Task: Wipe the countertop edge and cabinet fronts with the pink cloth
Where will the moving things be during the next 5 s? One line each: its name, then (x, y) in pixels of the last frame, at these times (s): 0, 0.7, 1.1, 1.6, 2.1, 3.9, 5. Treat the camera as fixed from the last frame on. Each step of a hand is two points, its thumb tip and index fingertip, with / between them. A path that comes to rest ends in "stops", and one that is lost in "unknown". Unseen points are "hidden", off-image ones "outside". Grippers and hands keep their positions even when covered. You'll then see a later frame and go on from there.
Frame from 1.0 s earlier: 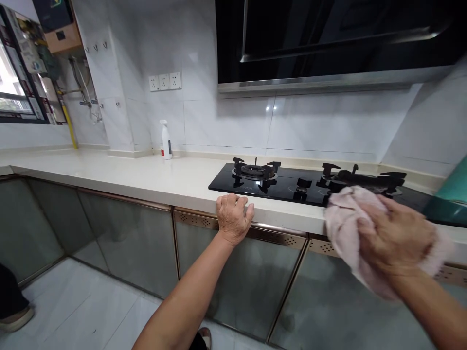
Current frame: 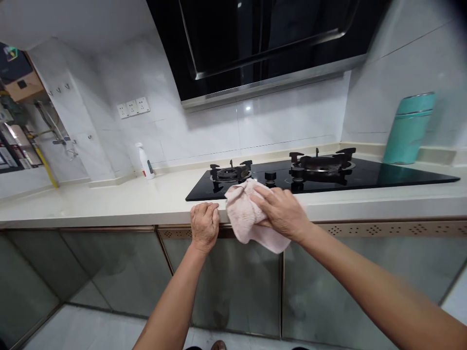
pink cloth: (254, 214) (353, 204) (250, 213) (240, 215) (248, 215) (258, 212) (266, 213)
left hand: (215, 210)/(219, 206) (219, 205)/(221, 207) (220, 208)/(219, 202) (215, 210)/(213, 199) (260, 225)/(255, 195) (270, 225)/(274, 203) (283, 223)/(281, 200)
right hand: (255, 220)/(249, 197) (346, 202)/(345, 184) (241, 215)/(243, 197) (249, 200)/(245, 185) (274, 197)/(277, 200) unknown

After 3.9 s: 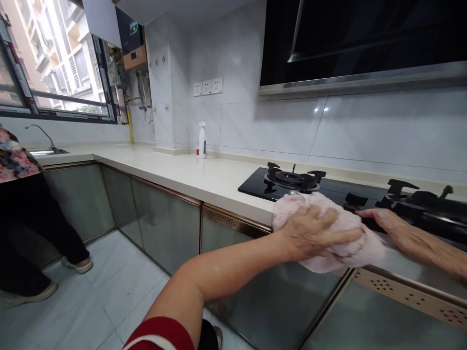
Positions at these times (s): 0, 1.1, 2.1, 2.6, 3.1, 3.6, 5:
pink cloth: (327, 231) (337, 237) (250, 208) (330, 234) (301, 215) (268, 193) (240, 191)
left hand: (341, 253)/(358, 230) (362, 259)/(369, 231) (270, 228)/(267, 195) (356, 257)/(363, 224) (326, 214)/(320, 199) (280, 193)/(269, 178) (248, 184)/(243, 172)

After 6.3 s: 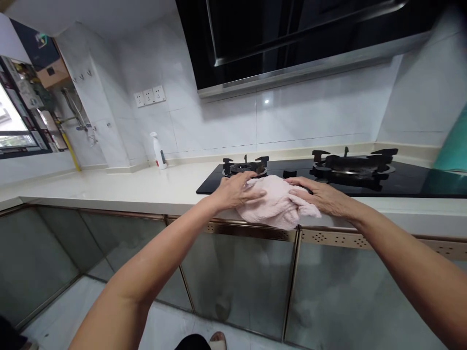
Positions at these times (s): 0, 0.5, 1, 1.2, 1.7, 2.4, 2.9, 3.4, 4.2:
pink cloth: (273, 200) (268, 204) (279, 200) (284, 198) (288, 197) (319, 195) (368, 190) (305, 192) (408, 191)
left hand: (264, 197)/(258, 180) (247, 191)/(244, 189) (254, 191)/(241, 190) (253, 191)/(243, 190) (249, 188)/(241, 190) (248, 186)/(241, 185) stops
right hand: (289, 191)/(281, 184) (259, 193)/(253, 187) unknown

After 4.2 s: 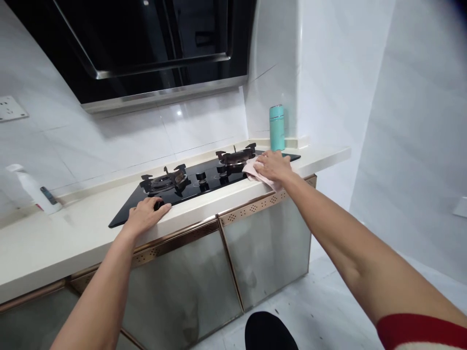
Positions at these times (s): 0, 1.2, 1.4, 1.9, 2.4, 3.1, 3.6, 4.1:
pink cloth: (263, 173) (251, 179) (262, 177) (207, 209) (258, 188) (232, 196) (261, 184) (236, 198)
right hand: (255, 164)/(256, 165) (243, 174)/(242, 171) (256, 167)/(255, 167) (189, 206)/(191, 203) (248, 176)/(246, 172) (227, 196)/(225, 188) (263, 184)/(263, 170) (219, 188)/(220, 187)

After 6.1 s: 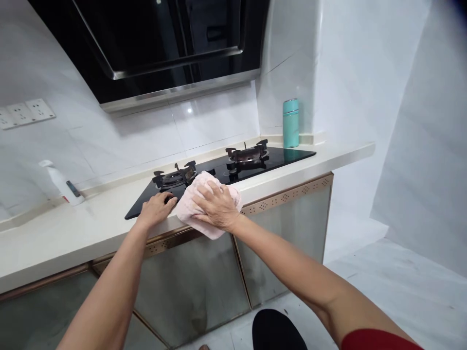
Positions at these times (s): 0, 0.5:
pink cloth: (204, 204) (262, 181)
right hand: (193, 218)/(192, 199) (258, 191)/(258, 177)

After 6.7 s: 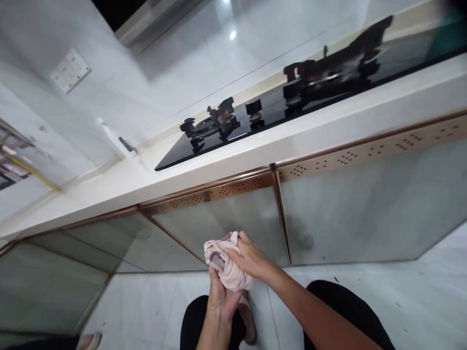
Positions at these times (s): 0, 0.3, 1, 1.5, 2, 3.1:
pink cloth: (228, 262) (188, 229) (226, 237) (194, 203) (218, 244) (231, 243)
left hand: (215, 253)/(230, 247) (190, 225)/(172, 221) (235, 238)/(220, 231) (205, 203)/(179, 199) (216, 238)/(207, 235) (224, 224)/(218, 221)
right hand: (225, 249)/(225, 246) (234, 232)/(232, 235) (246, 225)/(243, 230) (242, 227)/(239, 232) (240, 224)/(238, 230) (246, 218)/(244, 222)

